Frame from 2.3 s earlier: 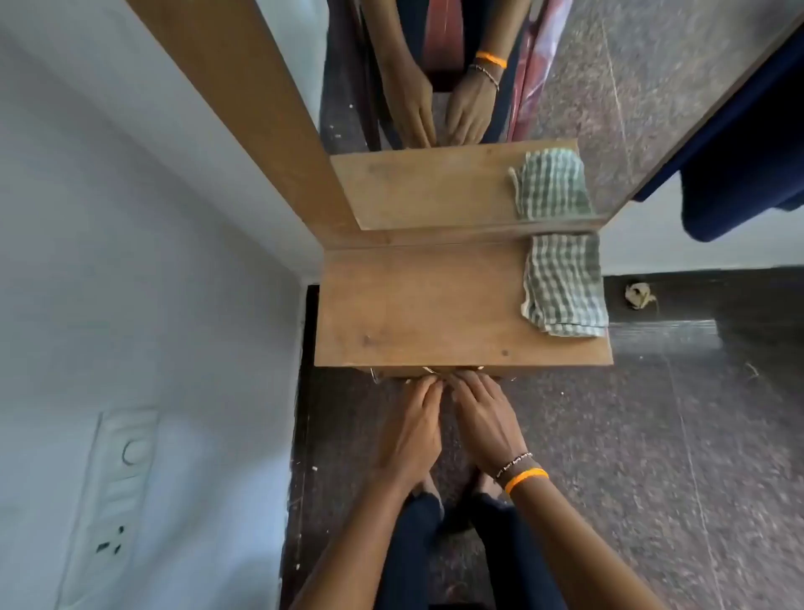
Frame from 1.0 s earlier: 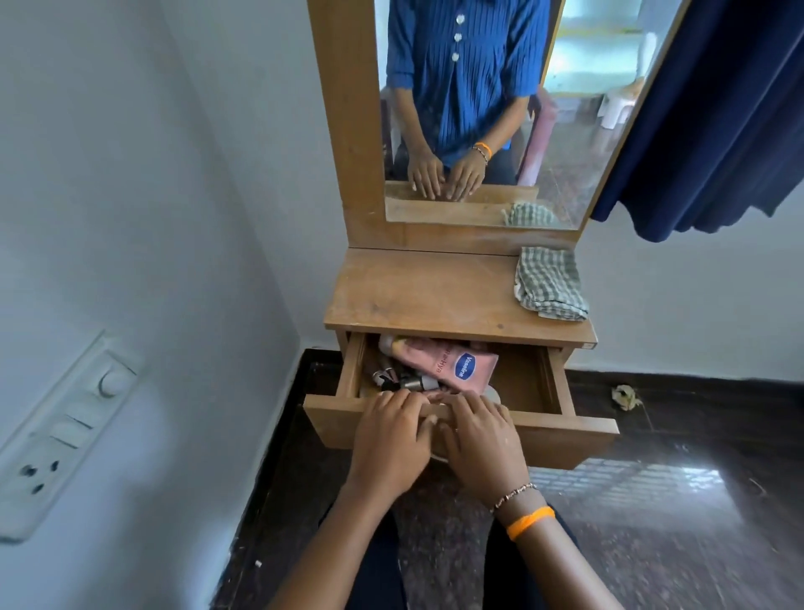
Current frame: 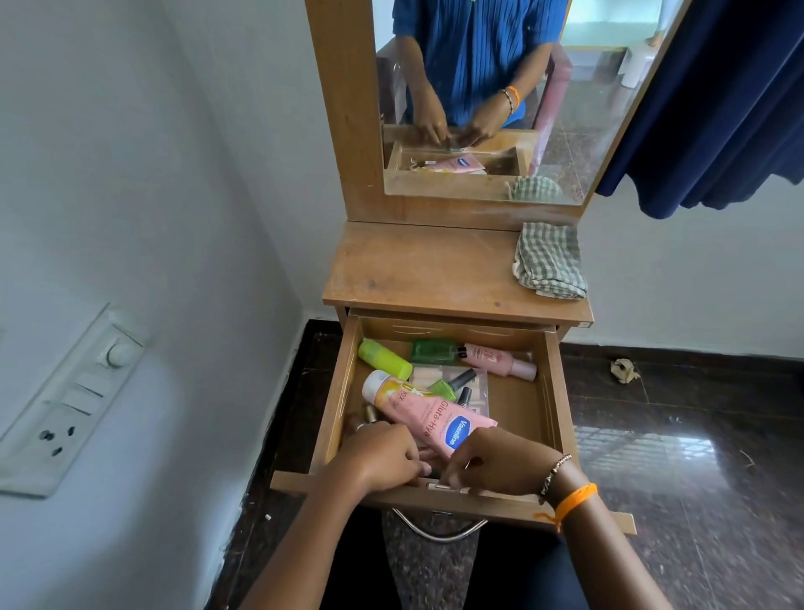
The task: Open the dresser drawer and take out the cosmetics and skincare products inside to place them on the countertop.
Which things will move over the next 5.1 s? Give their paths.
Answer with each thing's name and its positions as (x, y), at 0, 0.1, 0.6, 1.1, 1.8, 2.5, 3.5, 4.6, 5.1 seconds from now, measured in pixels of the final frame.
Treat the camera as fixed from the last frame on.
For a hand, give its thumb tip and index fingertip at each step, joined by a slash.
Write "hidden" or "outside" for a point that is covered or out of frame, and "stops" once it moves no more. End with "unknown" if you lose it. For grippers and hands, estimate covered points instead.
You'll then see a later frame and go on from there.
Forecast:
pink Vaseline tube: (430, 414) (424, 409) (432, 386) (489, 263) (497, 266) stops
clear pink makeup palette: (452, 385) (452, 385) (452, 385) (452, 385) (452, 385) (452, 385) (440, 393) (428, 248) (438, 245)
lime green nail polish: (448, 387) (448, 387) (448, 387) (448, 387) (448, 387) (452, 386) (390, 383) (386, 376) (387, 323)
pale blue nail polish: (464, 397) (464, 397) (464, 397) (464, 397) (464, 416) (506, 379) (508, 388) hidden hidden
left hand: (428, 461)/(412, 481) (419, 441)/(415, 467) (401, 375)/(408, 383) (417, 391)/(426, 390) (411, 404)/(412, 372) (450, 402)/(447, 370) (400, 390)/(387, 375) (388, 378)/(377, 361) (400, 321)/(399, 319)
right hand: (454, 474)/(446, 482) (455, 445)/(450, 454) (436, 427)/(465, 383) (471, 303)/(501, 276) (477, 415)/(489, 406) (502, 382)/(509, 373) (442, 408)/(465, 403) (448, 274)/(458, 271) (456, 310)/(439, 297)

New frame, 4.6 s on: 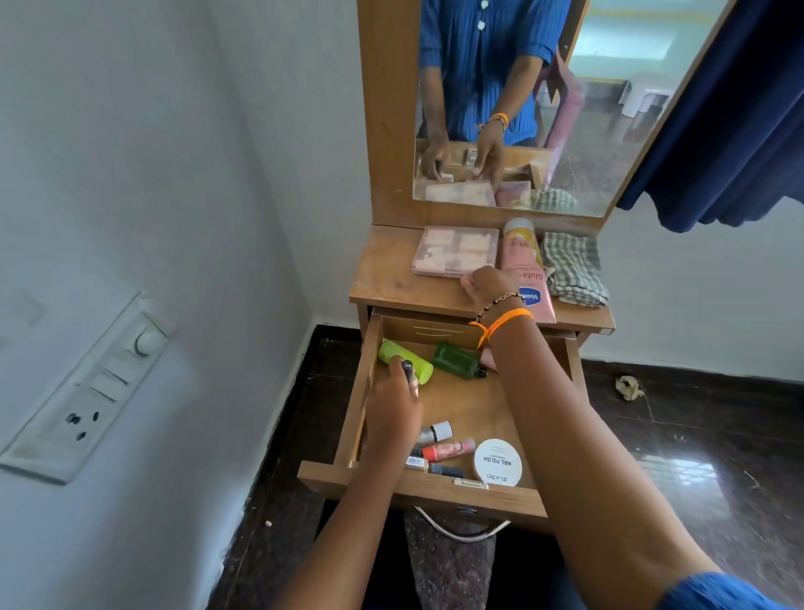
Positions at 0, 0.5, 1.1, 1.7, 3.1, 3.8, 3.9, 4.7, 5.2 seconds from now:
lime green nail polish: (410, 375) (416, 320) (451, 231) stops
pale blue nail polish: hidden hidden hidden (491, 288) (480, 243) stops
lime green cylindrical bottle: (406, 360) (406, 360) (406, 360) (430, 359) (411, 336) (389, 257) (389, 258) stops
dark green translucent bottle: (457, 361) (457, 361) (457, 361) (457, 361) (443, 339) (412, 270) stops
dark nail polish with white cap: hidden (413, 405) (413, 405) (413, 405) (413, 405) (413, 405) (413, 405) (422, 393) (471, 283)
small peach lipstick with black base: hidden hidden hidden hidden hidden (392, 387) (392, 387) (420, 332) (439, 295)
left hand: (411, 377)/(400, 360) (429, 320)/(427, 318) (457, 233)/(449, 220) (409, 361)/(434, 345) (413, 344)/(413, 317) (395, 266)/(383, 245) (394, 270)/(382, 248) (403, 383)/(403, 380) (440, 301)/(440, 295)
right hand: (473, 277)/(482, 276) (484, 311)/(468, 297) (521, 398)/(516, 375) (493, 290)/(494, 275) (441, 343)/(452, 309) (412, 277)/(418, 246) (412, 283)/(420, 244) (417, 396)/(435, 400) (469, 294)/(473, 289)

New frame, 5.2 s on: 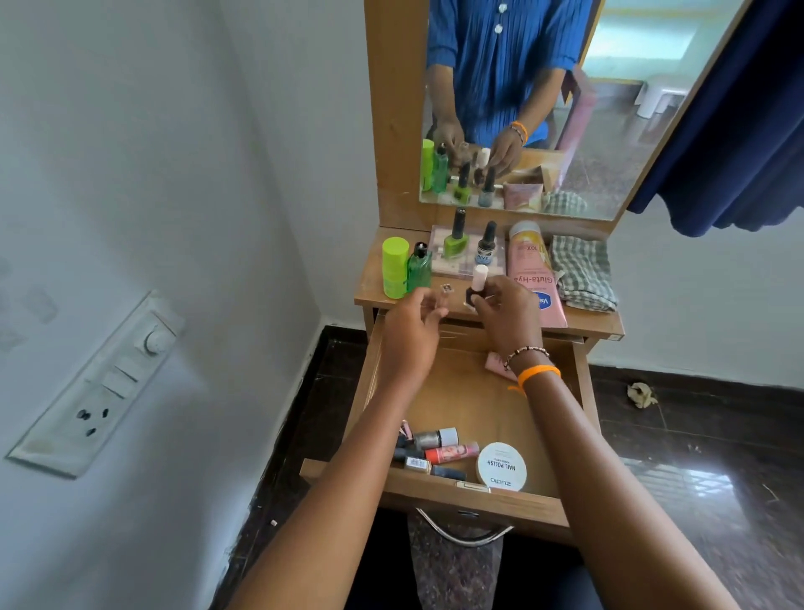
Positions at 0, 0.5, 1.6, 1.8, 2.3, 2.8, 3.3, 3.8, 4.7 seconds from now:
silver bottle with dark cap: (436, 439) (436, 439) (436, 439) (436, 439) (436, 439) (458, 398) (512, 282) (498, 290) (498, 290)
small pale nail polish with black cap: hidden hidden hidden hidden hidden (414, 424) (423, 414) (465, 335) (493, 233)
mauve nail polish with black cap: (396, 425) (396, 425) (396, 425) (396, 425) (396, 425) (396, 425) (396, 425) (396, 425) (418, 439)
left hand: (444, 305)/(444, 298) (449, 291)/(448, 277) (442, 301)/(436, 290) (445, 299)/(432, 289) (423, 364)/(426, 341) (396, 423)/(414, 407) (406, 415)/(418, 402) (463, 348)/(462, 332) (413, 423)/(422, 415)
right hand: (474, 297)/(478, 293) (486, 305)/(485, 287) (482, 356)/(472, 348) (480, 364)/(470, 356) (452, 433)/(435, 414) (464, 404)/(459, 391) (516, 286)/(517, 272) (506, 287)/(508, 278) (503, 232)/(514, 226)

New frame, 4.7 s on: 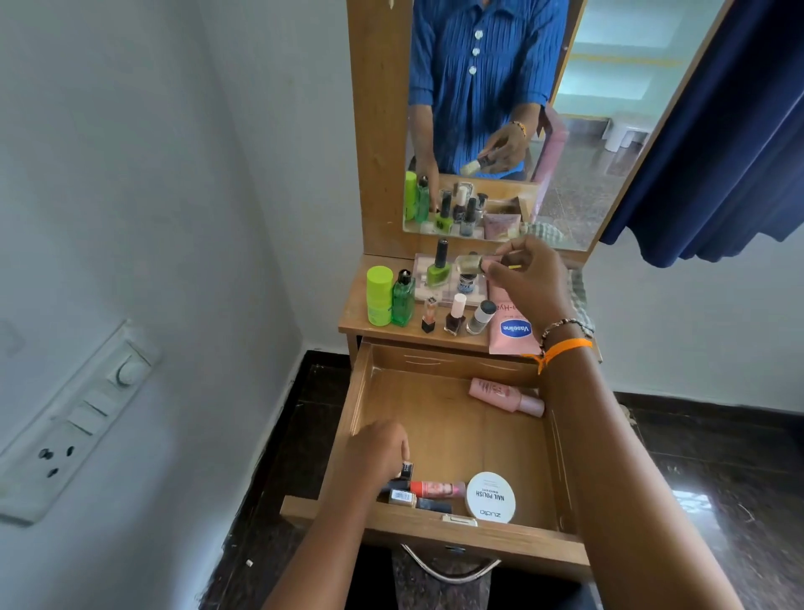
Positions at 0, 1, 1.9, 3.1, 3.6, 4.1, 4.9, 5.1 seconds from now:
small pale nail polish with black cap: (475, 264) hidden hidden (465, 294) stops
mauve nail polish with black cap: (403, 470) (433, 357) (448, 280) (445, 300) stops
mustard yellow nail polish: (396, 485) (396, 485) (398, 484) hidden hidden (321, 318) (351, 289) (353, 291)
round white nail wipes tub: (490, 498) (490, 498) (490, 498) (484, 498) (470, 473) (425, 458) (386, 225) (380, 259)
left hand: (398, 453)/(407, 445) (440, 366)/(431, 344) (409, 473)/(417, 456) (406, 479)/(418, 477) (410, 464)/(400, 460) (319, 288)/(315, 288) (360, 291)/(353, 284) (361, 296)/(357, 290)
right hand: (484, 262)/(494, 257) (443, 303)/(433, 305) (455, 269)/(441, 261) (486, 515)/(480, 468) (463, 467)/(475, 444) (420, 453)/(433, 432) (406, 217)/(402, 198) (389, 244)/(372, 240)

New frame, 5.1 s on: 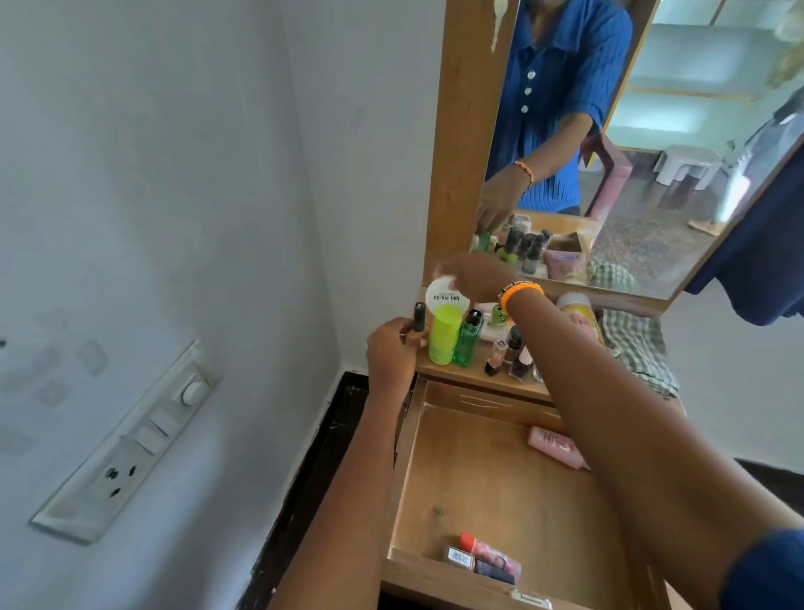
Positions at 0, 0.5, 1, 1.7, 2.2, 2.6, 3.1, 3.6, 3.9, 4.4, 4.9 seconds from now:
round white nail wipes tub: (447, 296) (441, 314) stops
pink lip balm with red cap: (490, 553) (490, 553) (490, 553) (499, 543) (499, 376) (507, 306) (489, 322) (491, 330) stops
square beige nail polish with tall black cap: (474, 563) (474, 563) (474, 563) (498, 572) (474, 460) (440, 379) (454, 374) (465, 354) (484, 263) (462, 288) (461, 294)
left hand: (424, 332)/(419, 325) (417, 340)/(417, 327) (430, 408)/(444, 403) (488, 569)/(482, 553) (456, 452)/(467, 465) (423, 380)/(446, 381) (452, 379)/(451, 364) (469, 355)/(467, 336) (476, 370)/(478, 356) (476, 406)/(482, 398) (496, 433)/(505, 428)
right hand: (455, 280)/(436, 274) (466, 291)/(444, 294) (489, 405)/(477, 417) (501, 550)/(513, 523) (510, 375)/(499, 367) (528, 283)/(512, 284) (500, 320)/(489, 317) (479, 321)/(475, 322) (494, 238)/(493, 241) (481, 260)/(473, 270) (527, 316)/(522, 331)

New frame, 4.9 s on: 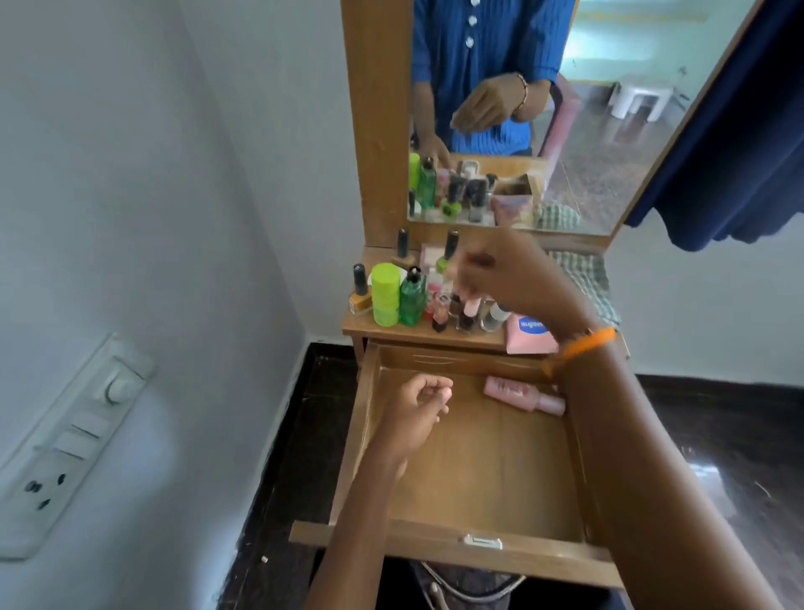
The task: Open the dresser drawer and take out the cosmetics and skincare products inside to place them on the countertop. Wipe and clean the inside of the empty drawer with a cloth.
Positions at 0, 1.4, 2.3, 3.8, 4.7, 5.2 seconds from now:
green checkered cloth: (588, 283) (588, 283) (588, 283) (431, 419) (383, 438) (404, 512)
pink spray bottle: (524, 396) (504, 238) (468, 251) stops
left hand: (445, 388)/(454, 383) (456, 424)/(471, 428) (469, 432)/(480, 438) (353, 411)/(363, 396) (351, 411)/(353, 413) (367, 415)/(354, 407)
right hand: (461, 268)/(458, 284) (514, 243)/(523, 243) (530, 241)/(526, 242) (417, 404)/(418, 400) (386, 428)/(377, 409) (410, 482)/(389, 496)

